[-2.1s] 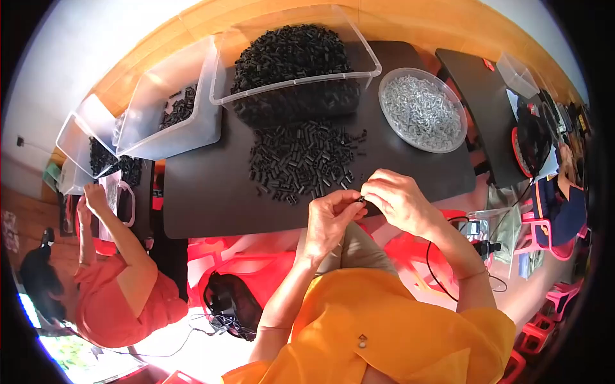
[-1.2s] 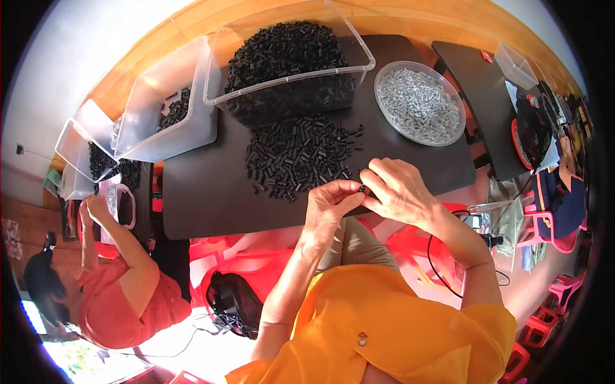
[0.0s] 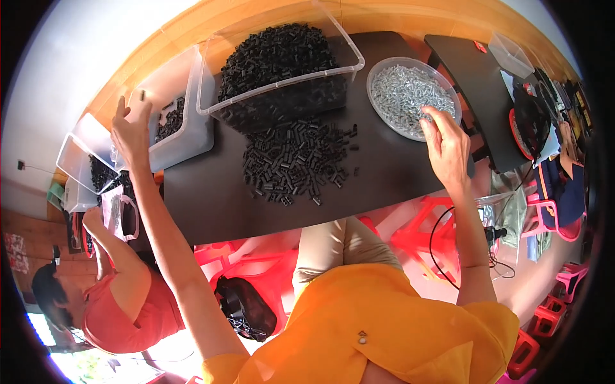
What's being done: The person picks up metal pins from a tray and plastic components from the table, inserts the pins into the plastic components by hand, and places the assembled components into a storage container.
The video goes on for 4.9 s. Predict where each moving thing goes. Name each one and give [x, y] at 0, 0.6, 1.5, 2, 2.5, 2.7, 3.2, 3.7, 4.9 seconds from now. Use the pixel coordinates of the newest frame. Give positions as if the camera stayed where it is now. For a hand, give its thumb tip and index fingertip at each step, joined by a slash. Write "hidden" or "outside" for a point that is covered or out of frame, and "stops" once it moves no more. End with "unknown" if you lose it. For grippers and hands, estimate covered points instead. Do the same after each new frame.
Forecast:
black plastic tube component: [353, 134] [361, 127] [363, 150] [369, 149] [374, 148] [376, 147] [367, 173] [342, 157] [355, 172]
small metal pin: hidden hidden hidden hidden hidden [387, 154] [371, 171] hidden hidden
left hand: [139, 106]/[124, 98] [355, 130]/[354, 122] [363, 158]/[362, 141] [364, 129]/[365, 122] [366, 133]/[367, 127] [372, 153]/[371, 144] [368, 178]/[365, 170] [345, 162]/[343, 156] [353, 174]/[350, 167]
right hand: [423, 121]/[426, 112] [409, 116]/[407, 116] [410, 110]/[405, 106] [398, 152]/[398, 147] [397, 155]/[397, 152] [395, 154]/[394, 149] [375, 175]/[376, 168] [358, 184]/[366, 177] [368, 167]/[364, 159]

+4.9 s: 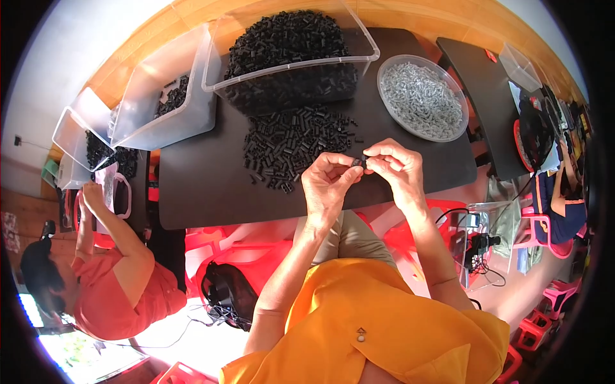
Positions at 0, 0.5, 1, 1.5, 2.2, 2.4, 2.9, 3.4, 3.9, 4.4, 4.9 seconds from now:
black plastic tube component: [358, 163] [356, 165] [361, 168] [361, 174] [366, 169] [371, 171] [372, 179] hidden hidden hidden hidden
black plastic tube component: [358, 141] [358, 141] [358, 141] [358, 141] [358, 141] [358, 141] [358, 141] [358, 141] [358, 141] [363, 132] [368, 153]
left hand: [355, 166]/[352, 159] [355, 172]/[353, 160] [361, 177]/[358, 166] [361, 179]/[359, 170] [366, 175]/[363, 167] [370, 178]/[367, 171] [370, 181]/[371, 178] [177, 85]/[175, 80] [344, 141]/[348, 130] [361, 138]/[363, 129] [368, 157]/[370, 144]
right hand: [370, 159]/[368, 150] [374, 156]/[369, 150] [369, 164]/[363, 158] [372, 167]/[368, 161] [376, 179]/[374, 150] [372, 184]/[381, 166] [365, 183]/[381, 173] [396, 158]/[408, 131] [427, 120]/[430, 116] [424, 112]/[421, 109] [417, 103]/[413, 101]

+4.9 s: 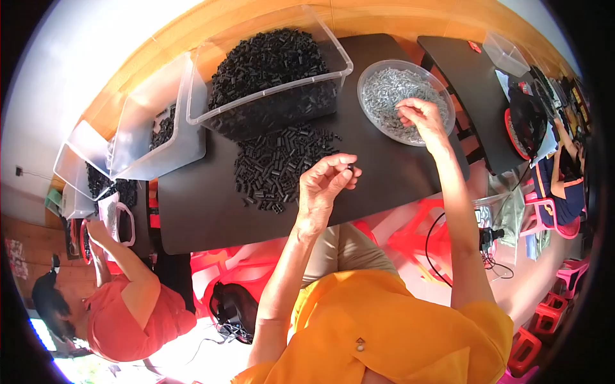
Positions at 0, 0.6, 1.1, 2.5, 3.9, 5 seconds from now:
black plastic tube component: [351, 168] hidden hidden [345, 184] [338, 202] [340, 198]
small metal pin: [398, 108] [399, 106] [407, 105] [349, 183] hidden hidden
left hand: [351, 171]/[353, 158] [395, 109]/[394, 107] [395, 105]/[394, 102] [341, 189]/[341, 180] [336, 208]/[337, 198] [339, 205]/[340, 195]
right hand: [401, 108]/[397, 107] [405, 108]/[400, 102] [409, 107]/[410, 94] [355, 186]/[352, 183] [355, 178]/[348, 176] [349, 192]/[342, 187]

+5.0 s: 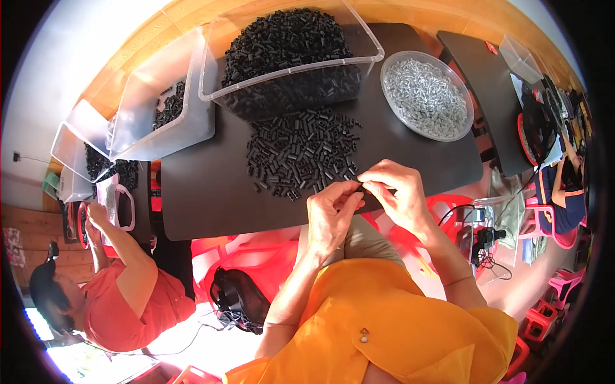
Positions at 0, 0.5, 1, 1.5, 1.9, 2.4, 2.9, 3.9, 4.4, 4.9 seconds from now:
black plastic tube component: [360, 188] [363, 184] [363, 183] [363, 188] [263, 134] [144, 80] hidden hidden hidden hidden
black plastic tube component: hidden hidden hidden hidden hidden [322, 198] hidden hidden [364, 204] [361, 211]
left hand: [357, 195]/[358, 184] [358, 191]/[360, 181] [360, 188]/[362, 182] [353, 188]/[360, 184] [352, 194]/[356, 190] [145, 91]/[131, 83] [333, 196]/[330, 188] [326, 201]/[324, 196] [360, 209]/[364, 196] [362, 216]/[359, 207]
right hand: [369, 182]/[363, 177] [367, 185]/[360, 172] [368, 195]/[374, 176] [359, 189]/[372, 176] [350, 195]/[365, 185] [413, 138]/[420, 124] [381, 158]/[381, 152] [369, 172]/[367, 155] [368, 204]/[374, 180] [421, 92]/[418, 88]

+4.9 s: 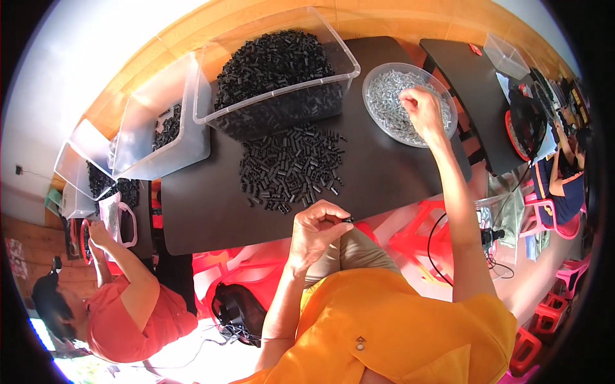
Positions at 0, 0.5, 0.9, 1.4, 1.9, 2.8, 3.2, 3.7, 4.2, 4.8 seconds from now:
black plastic tube component: [348, 220] [343, 216] [346, 211] [340, 203] [352, 221] [330, 210] [336, 210] [337, 211] [339, 211] [349, 205]
small metal pin: hidden [399, 93] [399, 98] [342, 197] hidden hidden hidden hidden hidden hidden
left hand: [349, 225]/[346, 216] [348, 222]/[341, 213] [350, 218]/[342, 208] [343, 207]/[336, 199] [356, 225]/[351, 217] [333, 214]/[328, 210] [339, 214]/[333, 207] [339, 214]/[336, 208] [341, 214]/[340, 208] [348, 210]/[345, 204]
right hand: [402, 102]/[400, 97] [400, 94]/[398, 95] [404, 94]/[401, 94] [351, 192]/[349, 191] [359, 218]/[358, 215] [349, 180]/[343, 174] [342, 201]/[334, 197] [344, 204]/[338, 200] [345, 206]/[339, 202] [352, 216]/[352, 196]

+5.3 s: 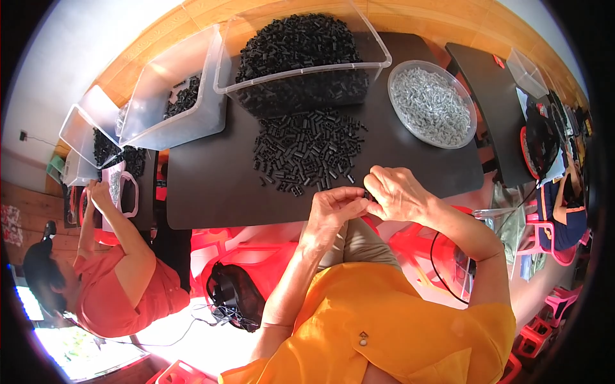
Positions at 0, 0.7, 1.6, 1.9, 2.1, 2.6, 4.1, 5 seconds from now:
black plastic tube component: [368, 196] [153, 74] hidden hidden hidden hidden hidden hidden
black plastic tube component: [351, 179] [351, 179] [368, 181] [359, 187] [361, 189] [358, 195] hidden hidden
left hand: [363, 201]/[364, 191] [168, 84]/[150, 77] [336, 193]/[334, 182] [353, 198]/[354, 176] [356, 198]/[357, 181] [354, 200]/[354, 190] [389, 126]/[400, 126] [433, 111]/[431, 112]
right hand: [365, 203]/[375, 188] [400, 159]/[404, 148] [368, 184]/[370, 176] [365, 190]/[364, 180] [366, 192]/[369, 182] [432, 122]/[434, 117] [430, 106]/[435, 101] [441, 104]/[440, 99]

